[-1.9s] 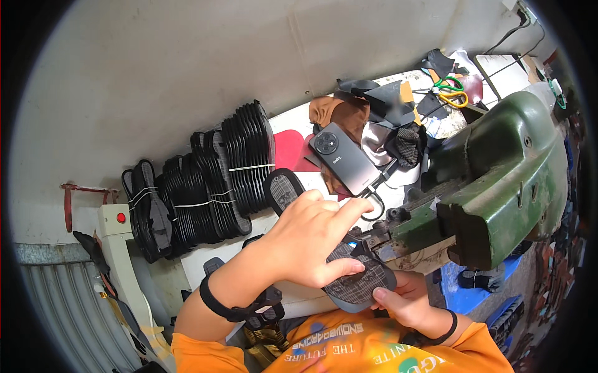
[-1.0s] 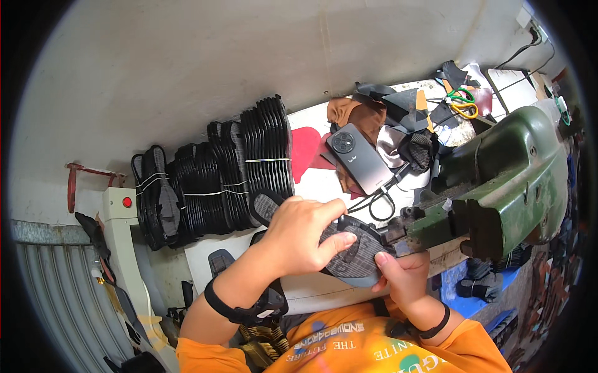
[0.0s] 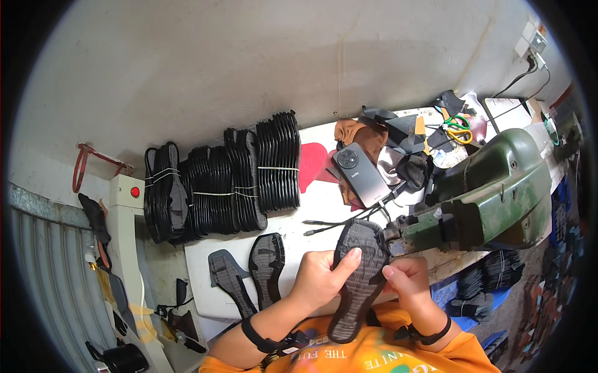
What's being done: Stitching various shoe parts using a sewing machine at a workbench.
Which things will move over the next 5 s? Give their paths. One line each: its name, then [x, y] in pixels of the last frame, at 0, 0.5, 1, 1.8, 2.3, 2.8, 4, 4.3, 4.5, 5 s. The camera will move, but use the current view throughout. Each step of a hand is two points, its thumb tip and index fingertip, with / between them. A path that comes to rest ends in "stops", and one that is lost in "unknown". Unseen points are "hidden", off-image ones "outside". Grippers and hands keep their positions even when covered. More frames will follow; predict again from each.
black insole with grey fabric: [358, 278] [363, 265] [356, 313] [317, 353] [318, 301] [265, 281] stops
black insole with grey fabric: [232, 283] [232, 283] [232, 283] [232, 283] [232, 283] [234, 282] [338, 331] [334, 333] [333, 334] [320, 329]
left hand: [358, 252]/[357, 270] [352, 237]/[354, 260] [345, 309]/[353, 303] [282, 344]/[313, 314] [325, 338]/[311, 306] [254, 294]/[229, 290] [312, 332]/[342, 317] [310, 334]/[323, 311] [346, 353]/[333, 312] [301, 324]/[324, 299]
right hand: [383, 266]/[383, 285] [383, 255]/[385, 276] [373, 295]/[360, 303] [330, 343]/[341, 332] [357, 309]/[344, 302] [359, 310]/[349, 308] [352, 327]/[344, 309] [344, 337]/[337, 326] [346, 336]/[338, 324] [362, 320]/[356, 319]

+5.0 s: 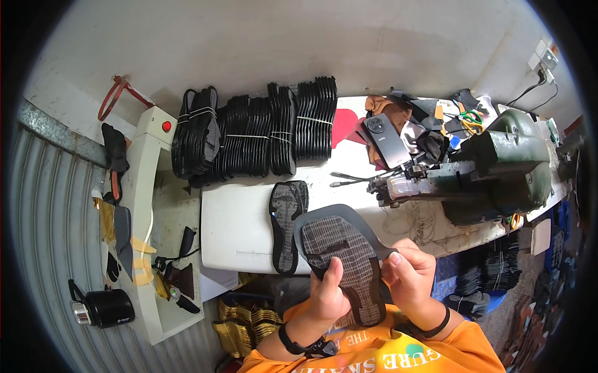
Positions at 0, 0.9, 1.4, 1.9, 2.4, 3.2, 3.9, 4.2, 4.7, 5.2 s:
black insole with grey fabric: [349, 264] [352, 257] [372, 236] [375, 183] [386, 178] [367, 173] [372, 196] [386, 215] [391, 204] [384, 246]
left hand: [329, 258]/[351, 239] [360, 269]/[359, 237] [366, 231]/[361, 206] [393, 208]/[410, 150] [397, 200]/[412, 159] [386, 179]/[380, 164] [381, 189]/[358, 198] [388, 193]/[381, 212] [383, 176]/[381, 201] [373, 240]/[377, 242]
right hand: [389, 259]/[384, 256] [372, 271]/[360, 269] [393, 271]/[386, 239] [402, 230]/[392, 242] [405, 231]/[398, 233] [400, 202]/[399, 221] [404, 204]/[403, 223] [411, 207]/[409, 227] [408, 203]/[408, 226] [400, 235]/[386, 244]

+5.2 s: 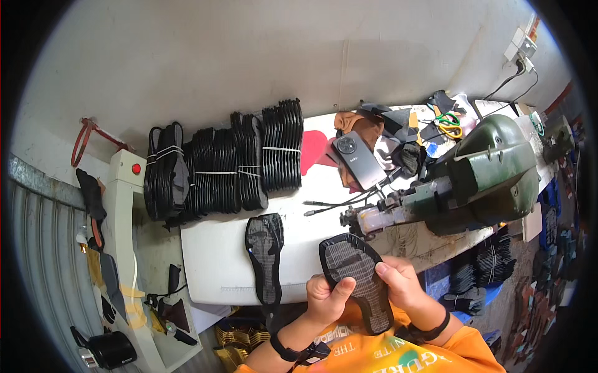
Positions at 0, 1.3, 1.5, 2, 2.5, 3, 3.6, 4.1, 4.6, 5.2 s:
black insole with grey fabric: [360, 280] [305, 273] [267, 254] [259, 248] hidden hidden hidden hidden hidden hidden
small stack of black insoles: [267, 260] [267, 260] [271, 256] [264, 253] [260, 281] [281, 270] [285, 266] [316, 289] [298, 276] [298, 311]
white rubber band: hidden hidden hidden hidden hidden [397, 256] [375, 273] [348, 290] [338, 285] [333, 317]
left hand: [349, 273]/[353, 273] [299, 294]/[285, 276] [280, 279]/[255, 265] [275, 270]/[241, 252] [274, 293]/[273, 271] [297, 277]/[282, 264] [260, 260]/[290, 259] [303, 306]/[325, 291] [320, 286]/[309, 268] [294, 319]/[331, 303]
right hand: [376, 264]/[363, 274] [365, 284]/[356, 275] [375, 280]/[369, 275] [378, 261]/[382, 256] [400, 238]/[403, 237] [399, 244]/[395, 239] [369, 268]/[362, 259] [374, 268]/[365, 257] [373, 323]/[367, 319] [369, 287]/[374, 285]

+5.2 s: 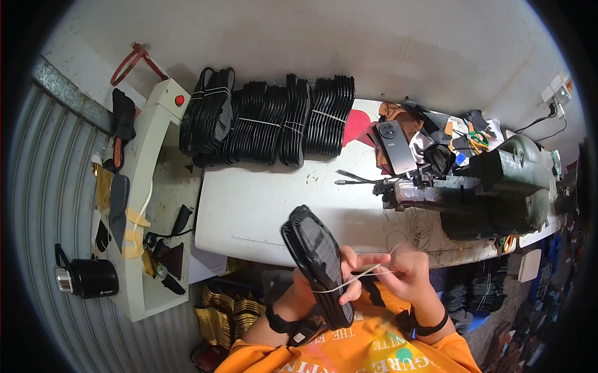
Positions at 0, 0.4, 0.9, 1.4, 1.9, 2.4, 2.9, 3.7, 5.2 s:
small stack of black insoles: [318, 266] [326, 249] [314, 231] [327, 244] [339, 274] [363, 283] [367, 281] [355, 262] [235, 97]
white rubber band: [348, 283] [358, 250] [336, 241] [364, 250] [360, 298] hidden hidden [370, 293] [232, 88]
left hand: [314, 271]/[354, 263] [324, 262]/[346, 249] [312, 240]/[324, 225] [343, 261]/[342, 236] [296, 298]/[319, 207] [386, 330]/[345, 230] [382, 318]/[364, 237] [371, 279]/[342, 217] [242, 130]/[221, 108]
right hand: [386, 263]/[391, 261] [384, 246]/[388, 264] [386, 249]/[383, 256] [396, 271]/[410, 247] [370, 313]/[348, 307] [354, 316]/[351, 276] [356, 317]/[345, 276] [356, 312]/[352, 269] [379, 250]/[382, 239]

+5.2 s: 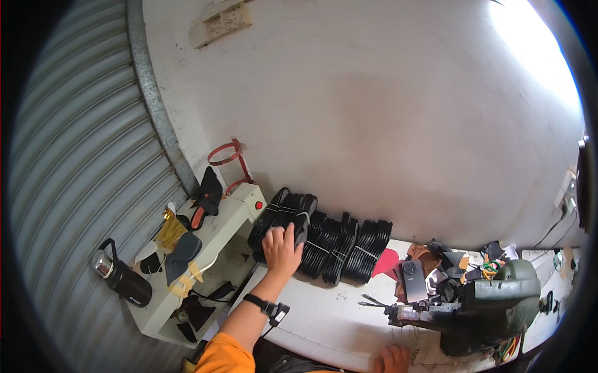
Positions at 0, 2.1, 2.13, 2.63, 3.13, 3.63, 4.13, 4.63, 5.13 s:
small stack of black insoles: [302, 220] [300, 219] [300, 220] [301, 234] stops
left hand: [301, 246]/[291, 226] [300, 236]/[291, 220] [300, 236]/[291, 221] [333, 331]/[338, 327] [350, 364]/[361, 356] [344, 353]/[351, 347] [339, 349]/[347, 341] stops
right hand: [380, 358]/[384, 349] [382, 355]/[383, 352] [382, 355]/[383, 352] [383, 365]/[388, 362] outside unknown

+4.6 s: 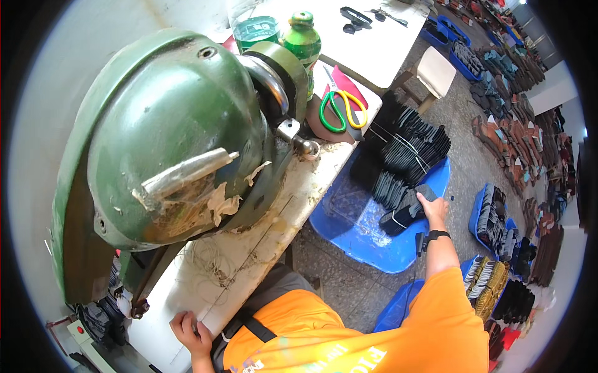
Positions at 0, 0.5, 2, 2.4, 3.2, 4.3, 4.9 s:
bundle of insoles with grey flaps: [408, 211] [407, 211] [325, 321] outside outside outside [135, 372]
white rubber band: [398, 221] [398, 221] hidden outside hidden outside [183, 327]
left hand: [198, 324]/[191, 315] [197, 325]/[189, 315] [214, 327]/[209, 320] [203, 307]/[241, 290] [188, 359]/[193, 340] outside/[174, 347] [162, 364]/[159, 353]
right hand: [420, 197]/[440, 199] [418, 198]/[439, 199] [373, 294]/[409, 243] outside outside outside/[195, 372] [216, 287]/[221, 286]

